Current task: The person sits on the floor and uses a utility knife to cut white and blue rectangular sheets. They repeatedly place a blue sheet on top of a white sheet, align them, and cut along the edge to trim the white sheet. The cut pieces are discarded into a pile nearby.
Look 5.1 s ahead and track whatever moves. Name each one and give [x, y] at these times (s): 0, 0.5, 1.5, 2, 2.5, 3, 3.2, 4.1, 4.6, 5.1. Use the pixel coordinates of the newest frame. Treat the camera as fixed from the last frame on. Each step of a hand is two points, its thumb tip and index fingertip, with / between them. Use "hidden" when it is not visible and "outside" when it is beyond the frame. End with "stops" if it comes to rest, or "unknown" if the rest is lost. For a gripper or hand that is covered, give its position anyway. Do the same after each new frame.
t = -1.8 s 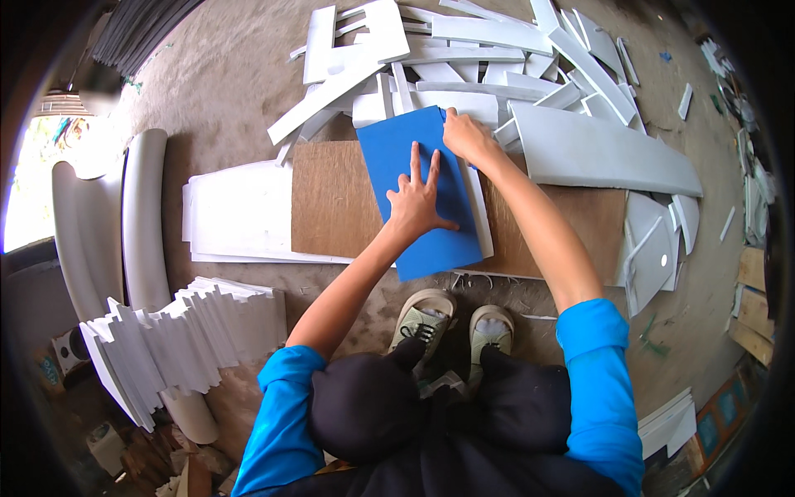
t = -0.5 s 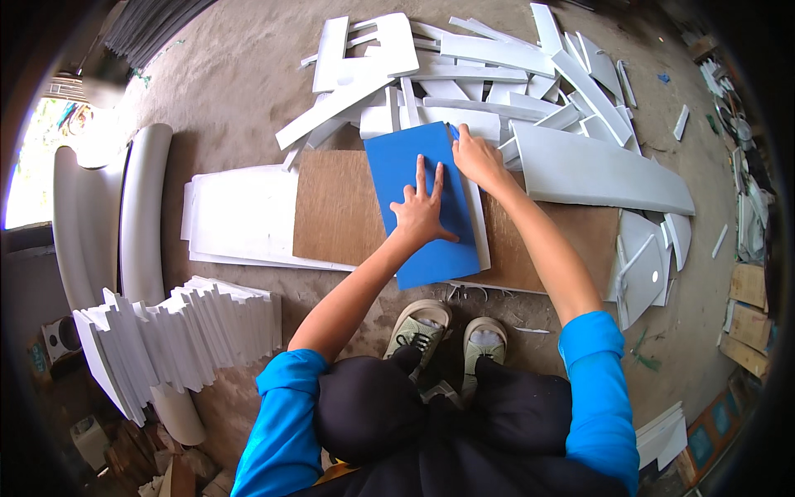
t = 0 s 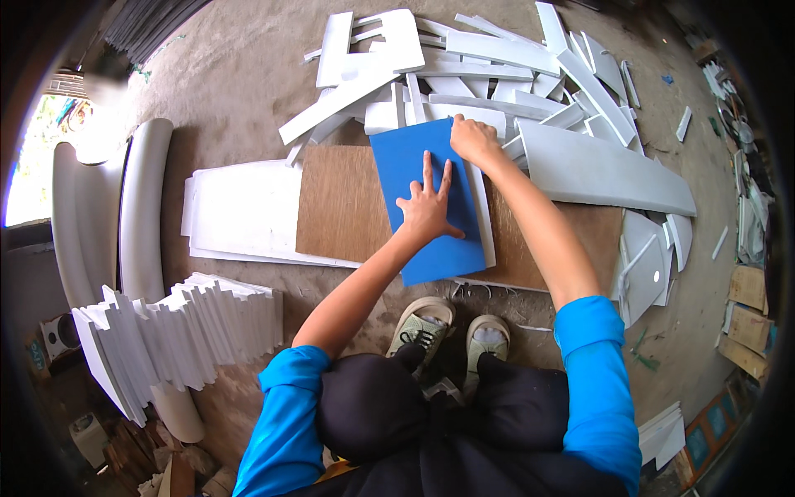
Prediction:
blue rectangular template sheet: [429, 201] [429, 201] [429, 201] [429, 201] [429, 201] [429, 201] [429, 201] [431, 219] stops
blue utility knife: [457, 125] [487, 248] [490, 142] [458, 125] [479, 215] [490, 279] [492, 282] [461, 148] [457, 143] [471, 194]
white rectangular foam sheet: [481, 205] [481, 205] [481, 205] [481, 205] [481, 205] [481, 205] [481, 205] [495, 229] [491, 218] [491, 218]
left hand: [456, 241]/[447, 162] [457, 238]/[445, 159] [457, 240]/[446, 160] [459, 240]/[447, 160] [458, 238]/[445, 158] [456, 234]/[443, 153] [452, 227]/[443, 154] [450, 177]/[432, 130] [447, 230]/[442, 149] [444, 227]/[441, 147]
right hand: [456, 129]/[462, 125] [486, 251]/[493, 249] [481, 133]/[490, 132] [463, 135]/[469, 131] [484, 225]/[490, 222] [492, 289]/[500, 287] [496, 292]/[503, 289] [462, 156]/[471, 152] [460, 155]/[467, 148] [478, 209]/[481, 203]

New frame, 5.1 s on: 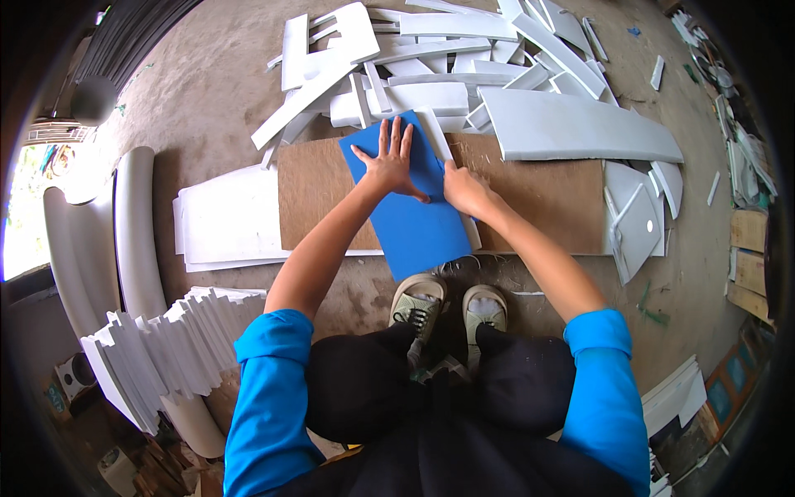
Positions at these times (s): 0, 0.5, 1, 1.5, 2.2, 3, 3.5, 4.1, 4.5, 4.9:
blue rectangular template sheet: [406, 196] [406, 196] [406, 196] [406, 191] [420, 191] [454, 303] [503, 216] [320, 197] stops
blue utility knife: [443, 166] [477, 251] [474, 246] [488, 270] [521, 126] [600, 172] [649, 155] [633, 169] [593, 190] [597, 188]
white rectangular foam sheet: [447, 168] [447, 168] [447, 168] [461, 179] [522, 231] [563, 418] [593, 217] [546, 327] [456, 327] [447, 315]
right hand: [453, 180]/[455, 174] [480, 259]/[484, 255] [480, 258]/[485, 251] [493, 274]/[499, 268] [502, 137]/[516, 121] [581, 182]/[573, 137] [635, 145]/[642, 141] [617, 151]/[619, 132] [596, 173]/[591, 148] [594, 179]/[599, 149]

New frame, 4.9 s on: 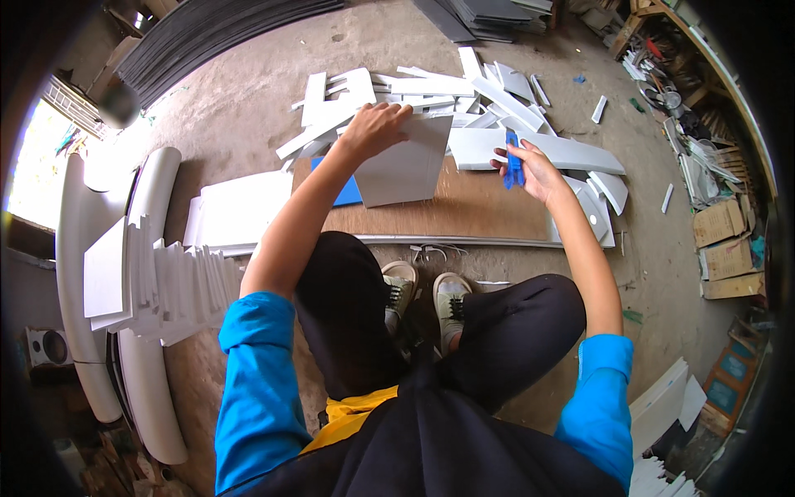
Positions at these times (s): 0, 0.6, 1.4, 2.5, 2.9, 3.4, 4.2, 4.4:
blue utility knife: [513, 159] [492, 95] [449, 158] [440, 141] [441, 152] [439, 148] [441, 149] [444, 156]
left hand: [407, 135]/[402, 114] [429, 133]/[416, 119] [431, 127]/[423, 120] [426, 134]/[422, 125] [425, 136]/[418, 125] [436, 132]/[430, 121] [440, 131]/[433, 123] [444, 135]/[437, 129]
right hand: [504, 147]/[512, 138] [486, 90]/[486, 91] [446, 170]/[458, 179] [440, 153]/[448, 164] [440, 165]/[448, 176] [437, 160]/[448, 166] [442, 157]/[452, 159] [442, 159]/[451, 159]

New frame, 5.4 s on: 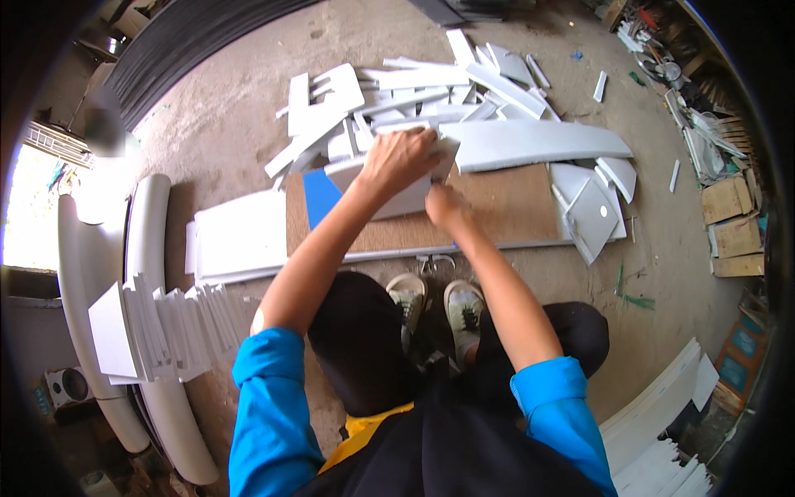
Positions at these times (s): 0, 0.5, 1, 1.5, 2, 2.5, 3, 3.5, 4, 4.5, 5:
blue utility knife: [435, 186] [436, 189] [432, 195] [431, 210] [437, 219] [452, 213] [471, 214] [493, 219] stops
white rectangular foam sheet: [395, 183] [397, 175] [394, 178] [395, 176] [402, 179] [427, 175] [394, 166] [343, 162] [202, 276] [88, 361] [108, 347]
narrow white foam strip: [447, 159] [442, 159] [437, 164] [439, 167] [447, 171] [466, 165] [430, 145] [438, 121] stops
left hand: [442, 158]/[426, 146] [438, 159]/[421, 138] [436, 162]/[421, 141] [435, 161]/[419, 142] [444, 162]/[429, 141] [467, 158]/[456, 139] [418, 122]/[398, 100] [235, 140]/[254, 141] [130, 342]/[140, 304] [97, 372]/[100, 383] [111, 341]/[89, 369]
right hand: [434, 193]/[435, 193] [426, 198]/[436, 193] [427, 206]/[434, 204] [429, 221]/[435, 216] [433, 226]/[443, 219] [445, 219]/[454, 217] [465, 215]/[473, 216] [484, 91]/[472, 106] [223, 141]/[213, 131] [91, 270]/[93, 256] [127, 267]/[128, 248]

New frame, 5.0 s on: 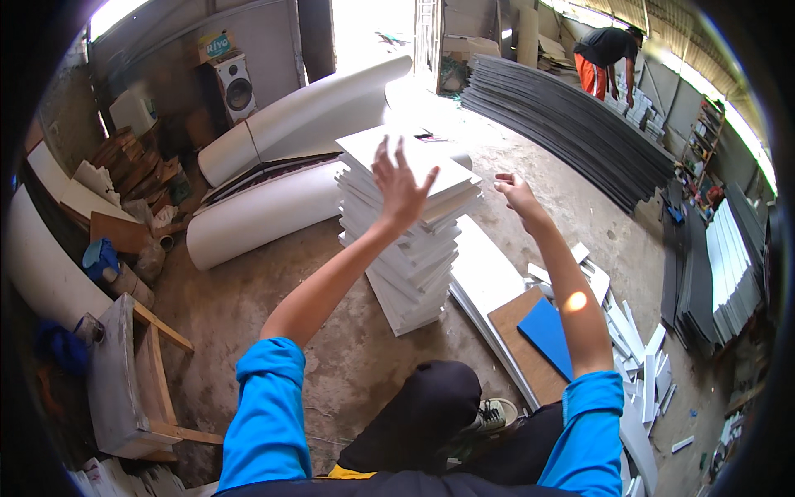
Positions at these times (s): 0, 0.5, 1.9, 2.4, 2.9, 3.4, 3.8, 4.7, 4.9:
blue rectangular template sheet: [549, 335] [549, 335] [549, 335] [549, 335] [549, 335] [548, 342] [581, 350] [577, 420] [583, 424]
blue utility knife: [610, 420] [610, 420] [619, 485] outside [601, 438] [604, 411] stops
long white foam sheet: [636, 441] [636, 441] [652, 391] [619, 434] [590, 421] stops
left hand: [441, 174]/[399, 139] [528, 368]/[538, 357] [648, 345]/[644, 348] [598, 361]/[596, 369] [567, 363]/[569, 349] [528, 319]/[522, 302] [557, 308]/[555, 314] [569, 389]/[561, 376] [576, 394]/[568, 379]
right hand: [494, 188]/[496, 182] [577, 398]/[578, 395] [605, 489]/[612, 487] outside/[639, 496] [589, 450]/[604, 445] [584, 358]/[598, 347] [618, 380]/[634, 371] [592, 447]/[610, 447] [594, 450]/[611, 452]

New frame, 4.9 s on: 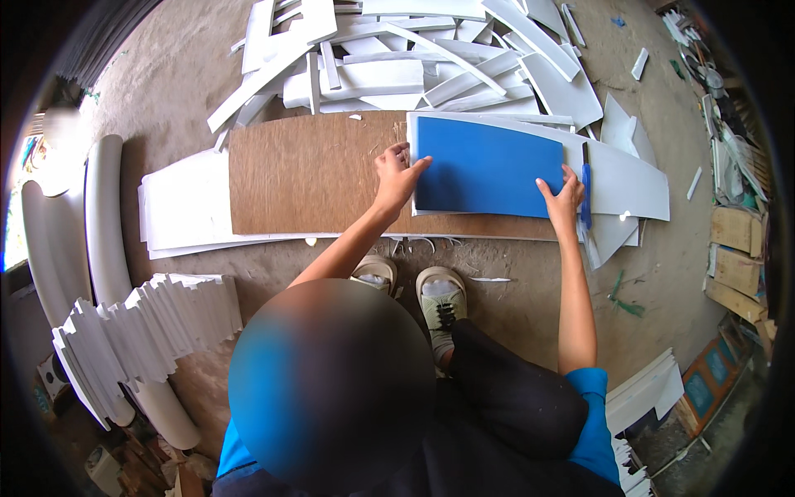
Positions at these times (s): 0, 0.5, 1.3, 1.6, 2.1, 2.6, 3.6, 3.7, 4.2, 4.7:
blue rectangular template sheet: [488, 166] [394, 161] [369, 166] stops
blue utility knife: [586, 186] [586, 186] [586, 186] [586, 186] [586, 186] [586, 186] [586, 186] [586, 186] [487, 148] [514, 155]
left hand: [428, 160]/[400, 146] [333, 163]/[316, 141] [309, 183]/[303, 160] [310, 183]/[303, 162] [310, 185]/[305, 163] [303, 187]/[297, 167] [442, 210]/[439, 155] [442, 212]/[437, 155] [443, 164]/[430, 141] [558, 235]/[549, 209]
right hand: [538, 182]/[566, 166] [473, 181]/[493, 152] [463, 168]/[479, 136] [464, 170]/[478, 137] [461, 171]/[475, 139] [463, 164]/[478, 132] [461, 165]/[472, 141] [474, 171]/[487, 149] [496, 178]/[504, 152] [569, 270]/[528, 257]

